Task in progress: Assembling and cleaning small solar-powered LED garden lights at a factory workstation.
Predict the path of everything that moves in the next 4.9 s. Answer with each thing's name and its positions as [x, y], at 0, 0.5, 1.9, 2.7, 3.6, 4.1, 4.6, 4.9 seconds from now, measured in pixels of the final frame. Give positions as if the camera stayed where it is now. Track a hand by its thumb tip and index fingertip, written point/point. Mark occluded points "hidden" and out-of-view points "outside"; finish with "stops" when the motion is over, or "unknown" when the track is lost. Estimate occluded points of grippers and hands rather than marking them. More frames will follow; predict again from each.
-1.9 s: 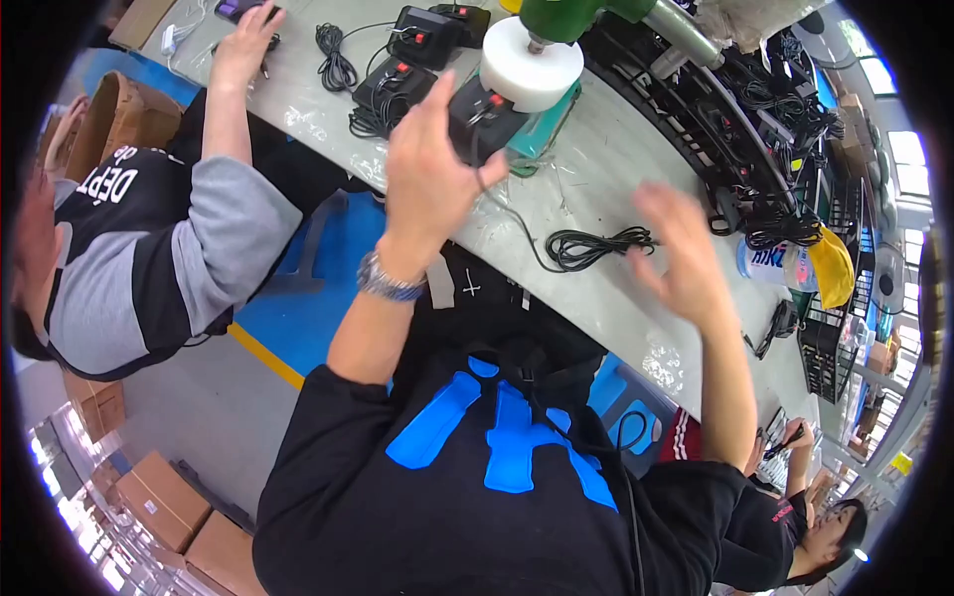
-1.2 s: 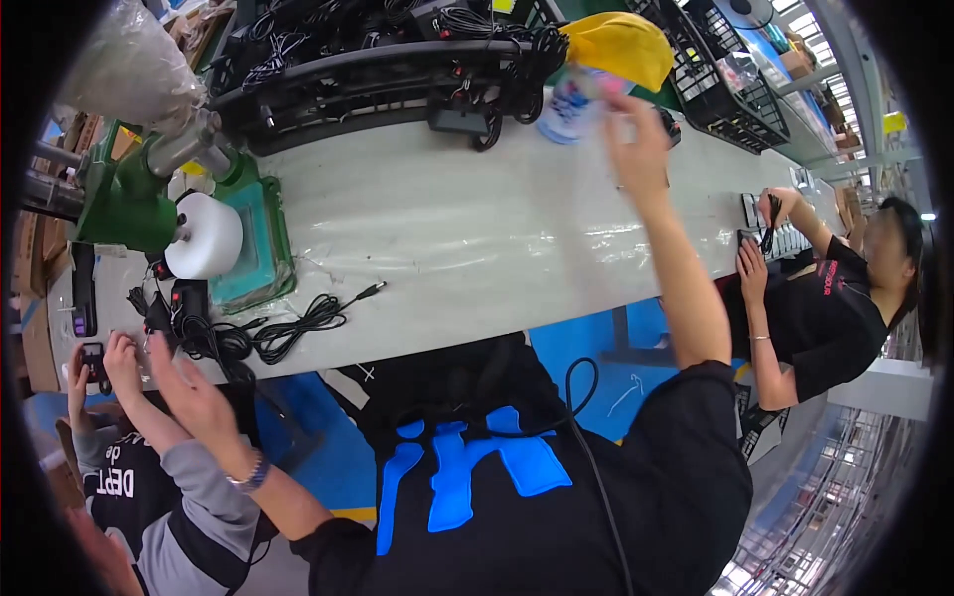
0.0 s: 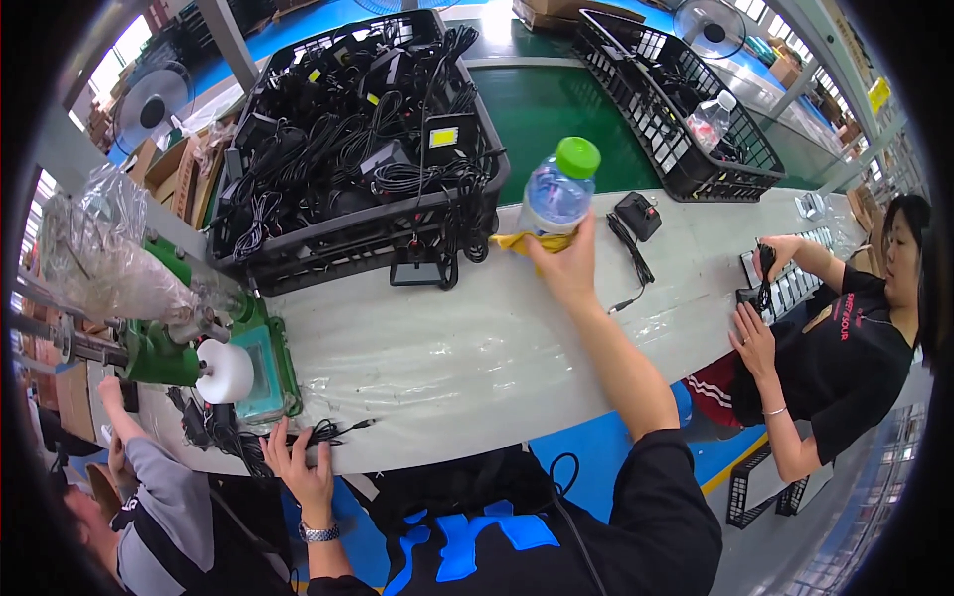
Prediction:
yellow cloth: [525, 243] [554, 271] [564, 173] [592, 159] stops
black light unit with red switch and cable: [638, 216] [633, 214] [522, 353] [527, 336] [490, 368] [252, 391] [256, 372] [254, 369]
plastic-wrapped lever of green hand press: [116, 271] [116, 271] [116, 271] [116, 271] [116, 271] [116, 271] [127, 291] [135, 305]
left hand: [321, 445]/[304, 429] [291, 443]/[272, 421] [494, 310]/[483, 269] [511, 374]/[509, 329] [492, 392]/[483, 355] [279, 392]/[233, 392] [275, 364]/[232, 373] [272, 375]/[235, 367]
right hand: [527, 236]/[567, 196] [623, 225]/[648, 188] [581, 151]/[571, 142] [564, 368]/[570, 313] [534, 394]/[524, 370] [295, 452]/[250, 414] unknown

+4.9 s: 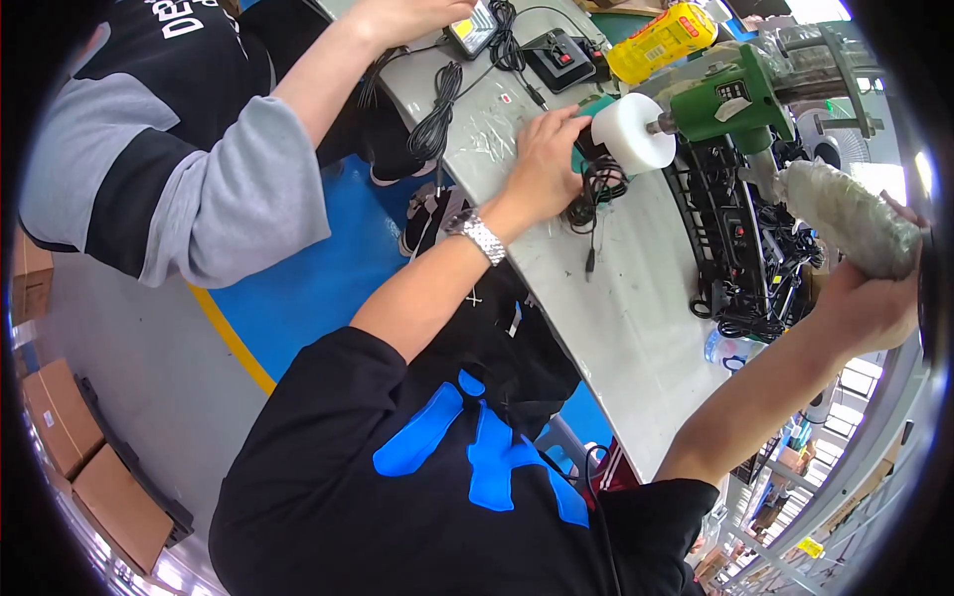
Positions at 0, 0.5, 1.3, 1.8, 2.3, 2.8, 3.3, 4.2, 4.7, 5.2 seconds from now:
black light unit with red switch and cable: [590, 146] [594, 152] [614, 183] hidden hidden hidden [517, 72] stops
black light unit with red switch and cable: [701, 437] [701, 437] [701, 437] [701, 437] [681, 422] [662, 367] [644, 381] [587, 201] [580, 182] [592, 178]
plastic-wrapped lever of green hand press: [850, 218] [795, 251] [852, 201] [826, 198] [826, 198] [826, 198] [826, 198] [826, 198] hidden hidden
left hand: [582, 166]/[581, 117] [568, 154]/[567, 118] [605, 196]/[594, 134] [465, 87]/[446, 32] [543, 327]/[569, 294] [628, 367]/[669, 346] [613, 377]/[649, 359] [561, 228]/[555, 177] [594, 208]/[578, 153] [610, 208]/[586, 152]
right hand: [920, 235]/[911, 201] [820, 313]/[813, 275] [874, 222]/[872, 188] [677, 451]/[693, 454] [662, 421]/[687, 423] [671, 382]/[693, 368] [673, 376]/[679, 369] [541, 329]/[563, 291] unknown

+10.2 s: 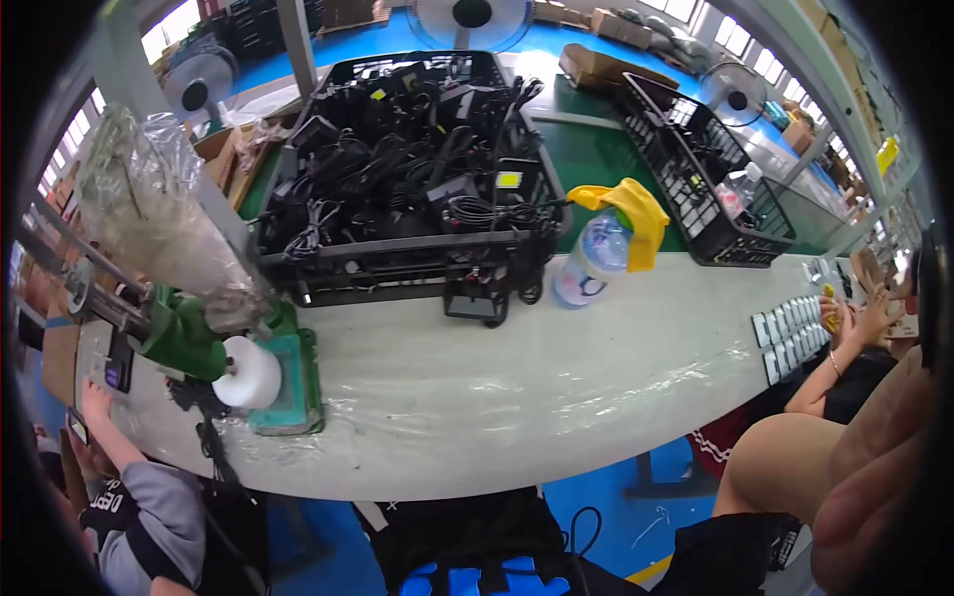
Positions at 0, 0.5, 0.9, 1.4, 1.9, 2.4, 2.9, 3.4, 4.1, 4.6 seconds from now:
black light unit with red switch and cable: [473, 302] [473, 302] [473, 302] [473, 302] [441, 321] [428, 347] [425, 337] [359, 320] hidden hidden
black light unit with red switch and cable: hidden hidden hidden hidden hidden [457, 371] [479, 373] [554, 290] hidden hidden
right hand: [857, 390]/[880, 319] [738, 143]/[706, 82] [537, 114]/[515, 103] [519, 106]/[502, 89] [462, 100]/[459, 88] [452, 290]/[450, 275] [536, 375]/[546, 345] [439, 126]/[468, 145] [713, 384]/[729, 369] [778, 355]/[789, 364]

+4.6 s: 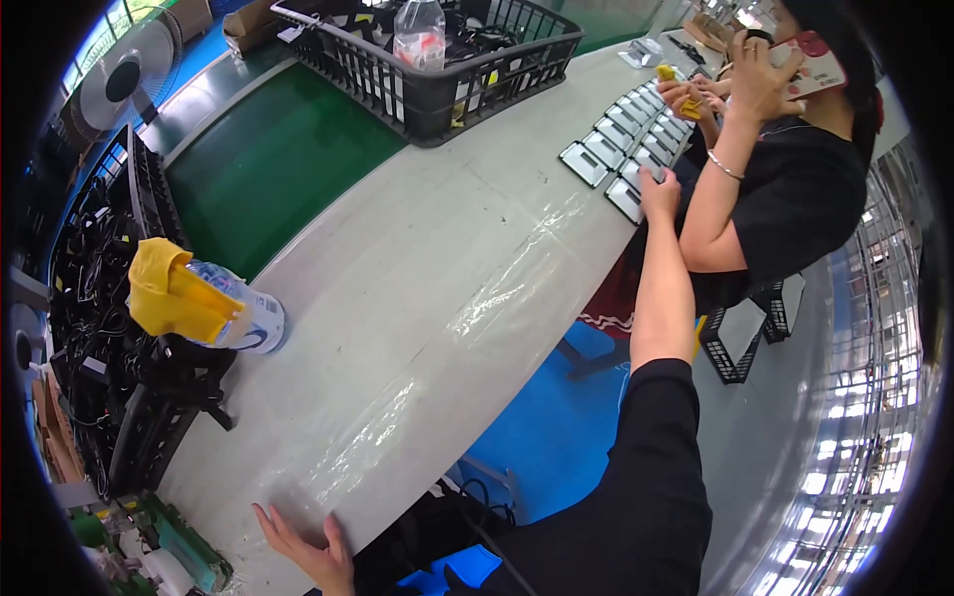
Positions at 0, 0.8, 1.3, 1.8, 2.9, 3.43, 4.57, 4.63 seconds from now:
rectangular lamp housing with silver reflector: [628, 201] [607, 220] [490, 326] [402, 418] [273, 538] [273, 539] [251, 568] [251, 568]
rectangular lamp housing with silver reflector: [638, 176] [617, 191] [519, 285] [439, 371] [298, 515] [297, 517] [257, 556] [257, 556]
rectangular lamp housing with silver reflector: [650, 162] [630, 170] [551, 249] [513, 275] [318, 489] stops
rectangular lamp housing with silver reflector: [583, 164] [583, 164] [583, 164] [583, 164] [583, 164] [570, 179] [376, 446] [375, 446]
rectangular lamp housing with silver reflector: [602, 149] [602, 149] [602, 149] [602, 149] [604, 145] [585, 156] [412, 406] [411, 411]
rectangular lamp housing with silver reflector: [616, 134] [616, 134] [616, 134] [616, 134] [619, 131] [598, 140] [447, 360] [448, 363]
left hand: [325, 523]/[270, 506] [334, 513]/[273, 492] [363, 513]/[306, 485] [442, 450]/[393, 404] [345, 545]/[286, 519] [340, 547]/[289, 528] [412, 462]/[368, 426] [411, 463]/[369, 427]
right hand: [639, 167]/[663, 168] [619, 170]/[641, 165] [541, 237]/[577, 229] [515, 257]/[541, 223] [596, 140]/[620, 131] [575, 146]/[597, 143] [469, 375]/[430, 325] [470, 387]/[433, 333]

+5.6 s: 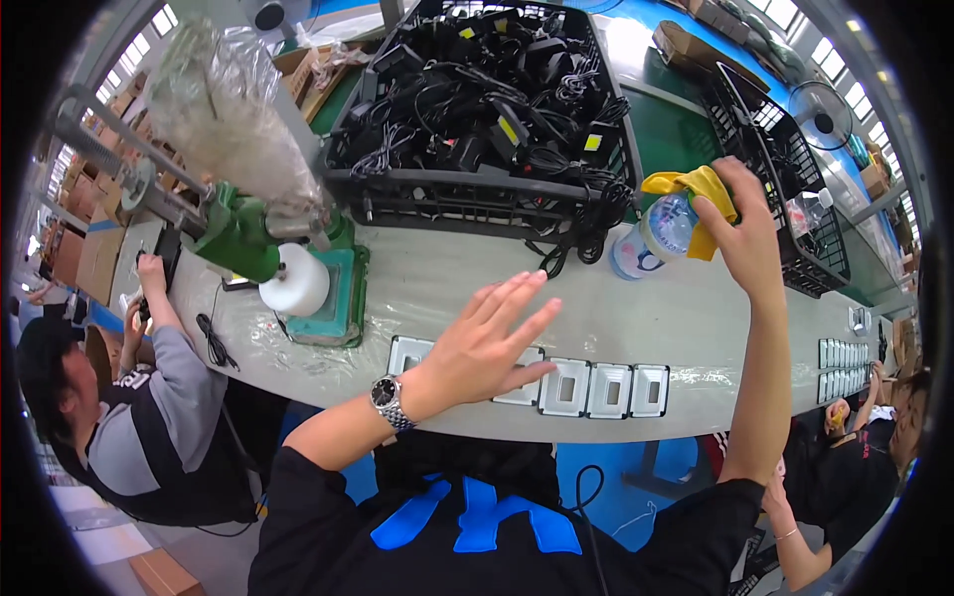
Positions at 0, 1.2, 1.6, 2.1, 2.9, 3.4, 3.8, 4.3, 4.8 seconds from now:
clear water bottle with green cap: [656, 235] [716, 288] [719, 276] [669, 280] [657, 294] [656, 303] [649, 312] [640, 324] [665, 339]
yellow cloth: [701, 201] [720, 240] [792, 256] [710, 232] [686, 247] [685, 257] [679, 273] [673, 291] [737, 316]
left hand: [549, 370]/[560, 308] [546, 385]/[560, 349] [535, 294]/[537, 247] [469, 113]/[439, 97] [495, 135]/[502, 131] [477, 135]/[472, 133] [478, 124]/[469, 123] [449, 133]/[385, 125] [489, 158]/[462, 147]
right hand: [711, 199]/[729, 162] [725, 281]/[717, 259] [801, 264]/[797, 247] [711, 246]/[722, 213] [711, 260]/[714, 217] [690, 263]/[704, 223] unknown

